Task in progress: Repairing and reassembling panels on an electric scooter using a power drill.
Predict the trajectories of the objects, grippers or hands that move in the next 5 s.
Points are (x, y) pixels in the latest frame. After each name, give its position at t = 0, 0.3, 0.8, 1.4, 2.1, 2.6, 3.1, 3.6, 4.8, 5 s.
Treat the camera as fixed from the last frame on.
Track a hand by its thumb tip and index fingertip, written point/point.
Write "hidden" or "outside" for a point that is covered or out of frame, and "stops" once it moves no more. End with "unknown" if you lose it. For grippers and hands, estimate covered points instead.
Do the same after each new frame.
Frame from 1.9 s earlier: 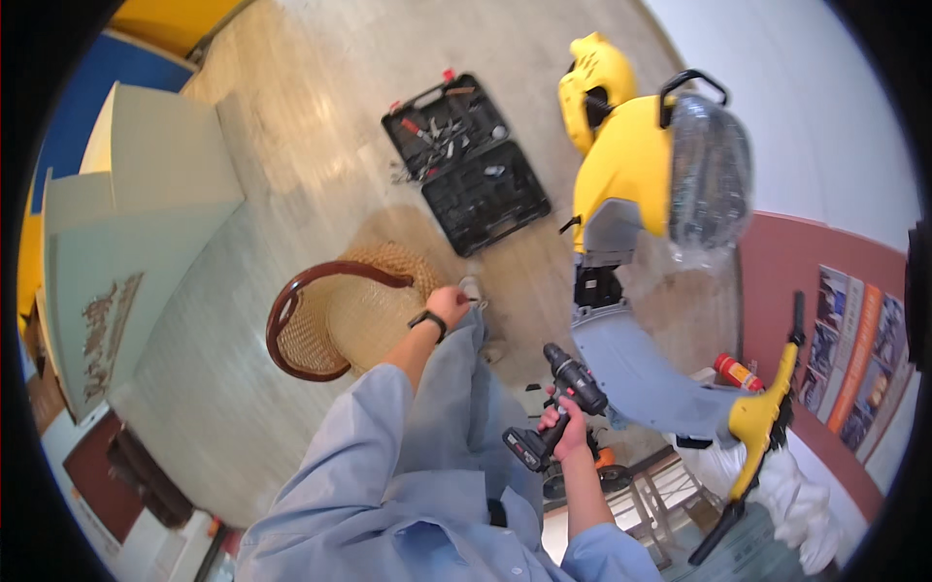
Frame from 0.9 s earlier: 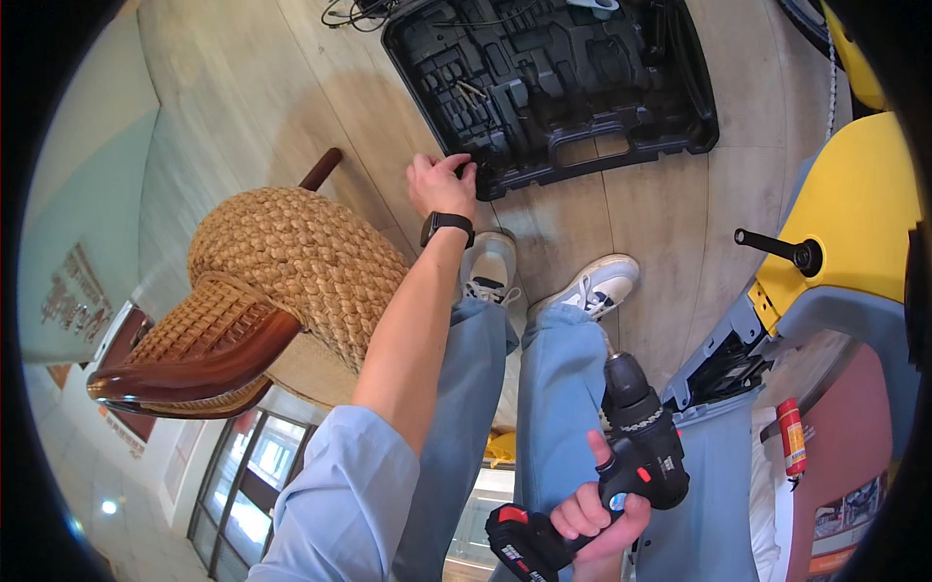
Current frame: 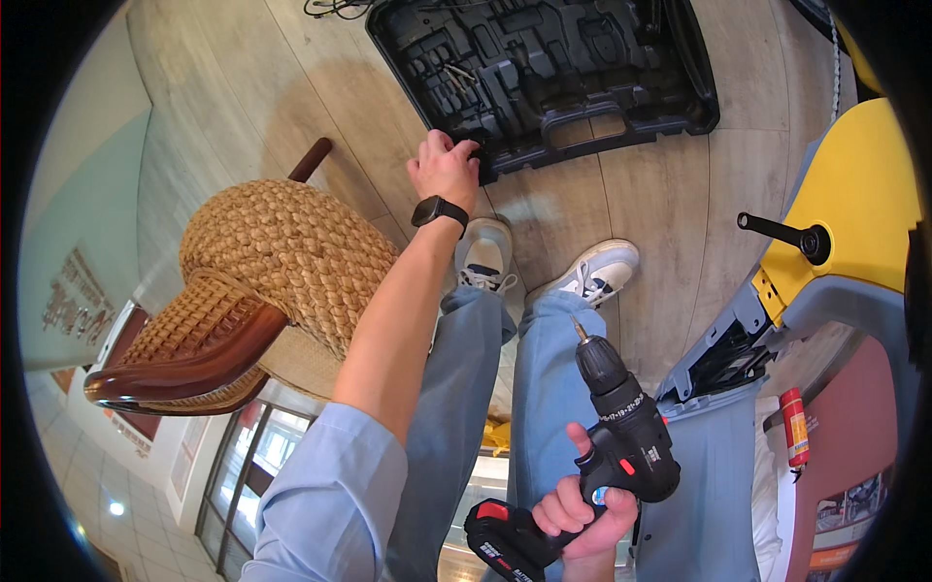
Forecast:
black cordless drill: (617, 457) (617, 456) (615, 454) (615, 448) (615, 450) (619, 451) (607, 444) (595, 445) (579, 444) (596, 426)
small black screw: hidden hidden hidden hidden hidden hidden (493, 191) (483, 223) (456, 259) hidden
left hand: (474, 163)/(472, 149) (474, 158)/(468, 143) (458, 140)/(454, 138) (461, 172)/(461, 177) (461, 150)/(458, 148) (454, 144)/(451, 150) (457, 195)/(517, 165) (463, 229)/(540, 139) (398, 153)/(514, 203) (393, 359)/(392, 383)
right hand: (619, 493)/(573, 428) (620, 491)/(573, 428) (617, 489)/(574, 429) (614, 476)/(578, 424) (614, 478)/(574, 426) (615, 475)/(578, 428) (610, 465)/(576, 426) (596, 464)/(565, 428) (586, 455)/(554, 423) (593, 438)/(568, 409)

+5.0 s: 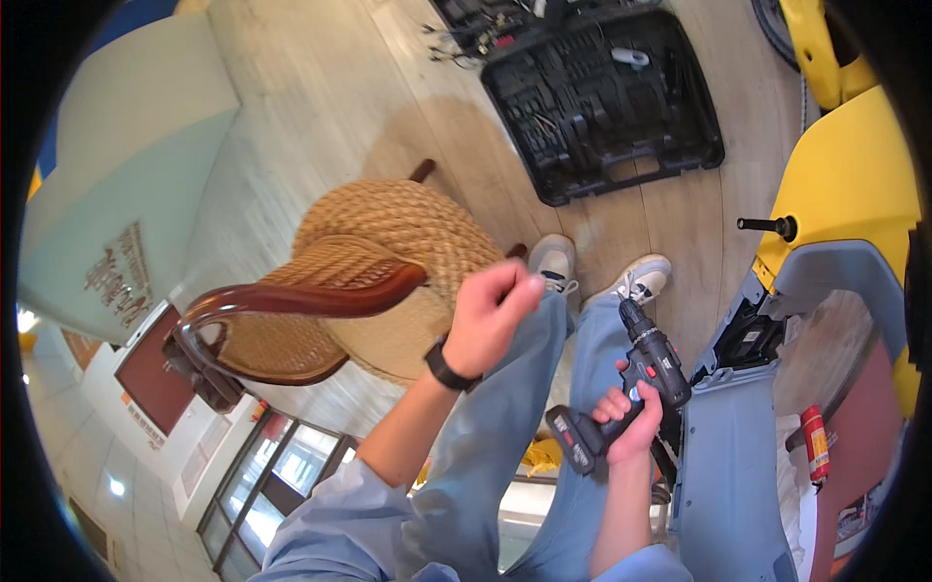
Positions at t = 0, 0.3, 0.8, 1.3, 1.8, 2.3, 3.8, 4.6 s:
black cordless drill: (645, 375) (633, 419) (566, 499) (512, 558) (463, 556) (430, 541) outside outside
wicker chair with wooden rail: (357, 291) (357, 291) (368, 290) (385, 303) (435, 364) (467, 529) outside (827, 500)
left hand: (533, 283)/(524, 305) (324, 365)/(298, 345) (234, 322)/(227, 309) (255, 338)/(243, 323) (369, 414)/(361, 380) (386, 574)/(381, 564) outside (834, 498)/(832, 491)
right hand: (643, 384)/(623, 365) (624, 430)/(612, 408) (543, 497)/(540, 482) (506, 555)/(503, 554) (464, 556)/(461, 554) (433, 540)/(430, 537) outside outside

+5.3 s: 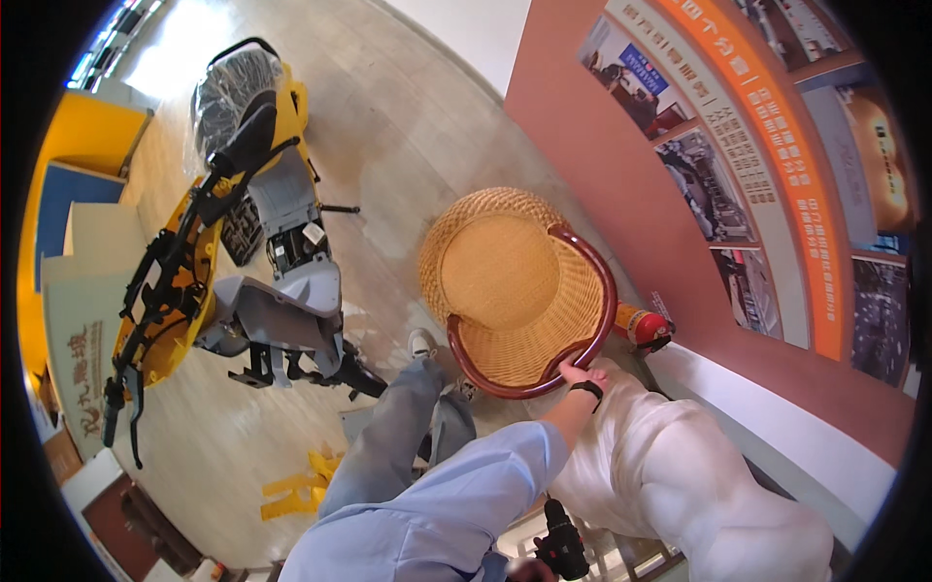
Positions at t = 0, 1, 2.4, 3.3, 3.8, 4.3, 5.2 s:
black cordless drill: (561, 544) (520, 220) (360, 203) (347, 214) (358, 225) stops
wicker chair with wooden rail: (513, 288) (519, 365) stops
left hand: (579, 357)/(589, 358) (350, 366)/(351, 352) (389, 275)/(386, 275) (354, 340)/(359, 327) (354, 335)/(360, 327) (349, 330)/(353, 321) (347, 329)/(356, 318)
right hand: (554, 538)/(555, 522) (518, 198)/(497, 219) (358, 198)/(366, 209) (346, 214)/(347, 226) (355, 219)/(356, 242) stops

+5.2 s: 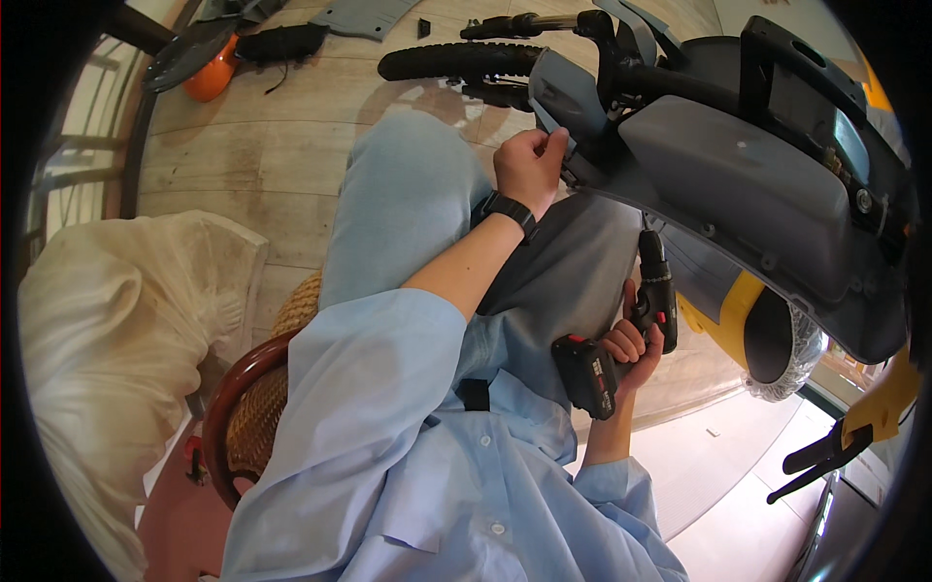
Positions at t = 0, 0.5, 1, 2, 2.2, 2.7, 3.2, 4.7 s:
black cordless drill: (644, 314) (646, 315) (666, 344) (688, 313) (685, 296) (668, 305) (591, 379) (554, 385)
left hand: (560, 133)/(552, 155) (545, 140)/(554, 156) (535, 126)/(540, 139) (586, 170)/(570, 159) (575, 185)/(581, 179) (527, 140)/(539, 149) (499, 152)/(547, 176) (514, 184)/(528, 224)
right hand: (657, 328)/(629, 285) (656, 329)/(630, 285) (673, 353)/(647, 302) (654, 355)/(655, 299) (645, 332)/(656, 283) (636, 349)/(631, 276) (592, 361)/(595, 337) (567, 384)/(582, 338)

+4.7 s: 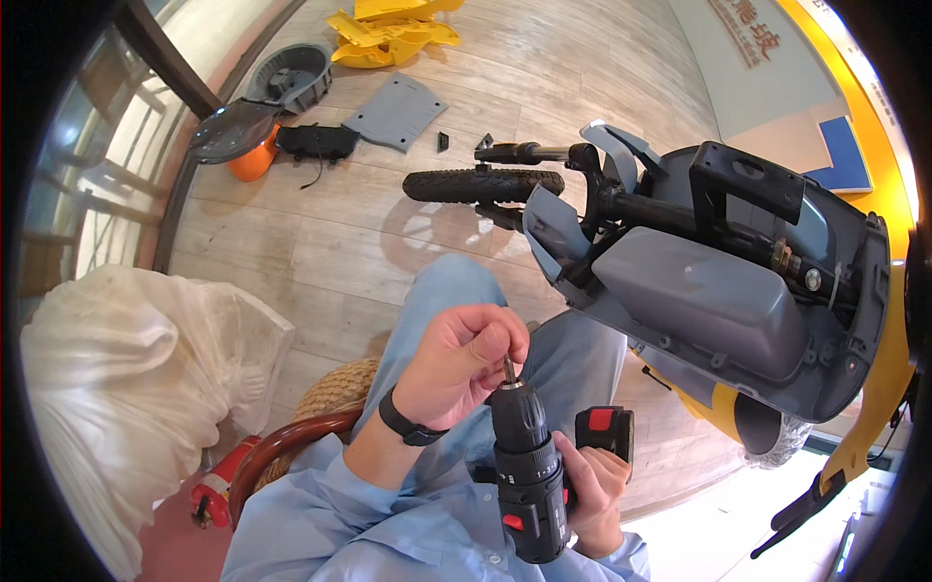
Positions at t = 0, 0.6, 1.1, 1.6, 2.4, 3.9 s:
black cordless drill: (536, 473) (536, 467) (537, 466) (544, 463) (681, 346) (449, 168)
small black screw: hidden (508, 329) (514, 331) (521, 324) (583, 193) hidden
left hand: (495, 326)/(508, 351) (485, 317)/(525, 337) (491, 322)/(523, 346) (491, 298)/(539, 334) (556, 308)/(554, 284) (587, 292)/(541, 273)
right hand: (549, 472)/(559, 434) (548, 462)/(560, 427) (545, 457)/(560, 426) (555, 457)/(568, 422) (623, 420)/(651, 372) (468, 160)/(473, 155)

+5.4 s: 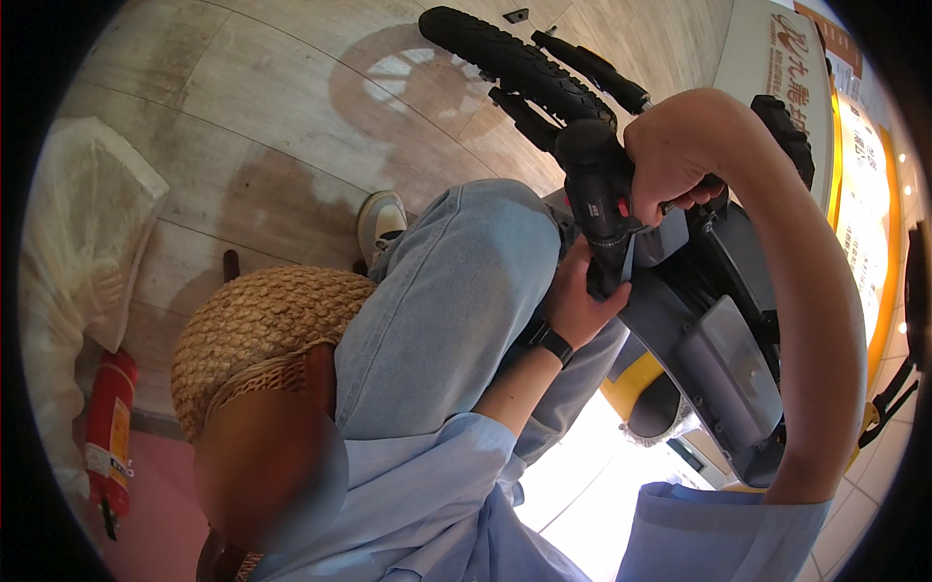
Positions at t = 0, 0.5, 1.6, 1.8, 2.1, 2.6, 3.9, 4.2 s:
black cordless drill: hidden (604, 192) (610, 194) (608, 193) (612, 196) (600, 194) (593, 453) (595, 418)
left hand: (623, 286)/(603, 244) (621, 284)/(595, 244) (620, 284)/(593, 241) (617, 282)/(589, 239) (623, 285)/(594, 239) (620, 284)/(590, 238) (554, 249)/(556, 243) (557, 269)/(558, 259)

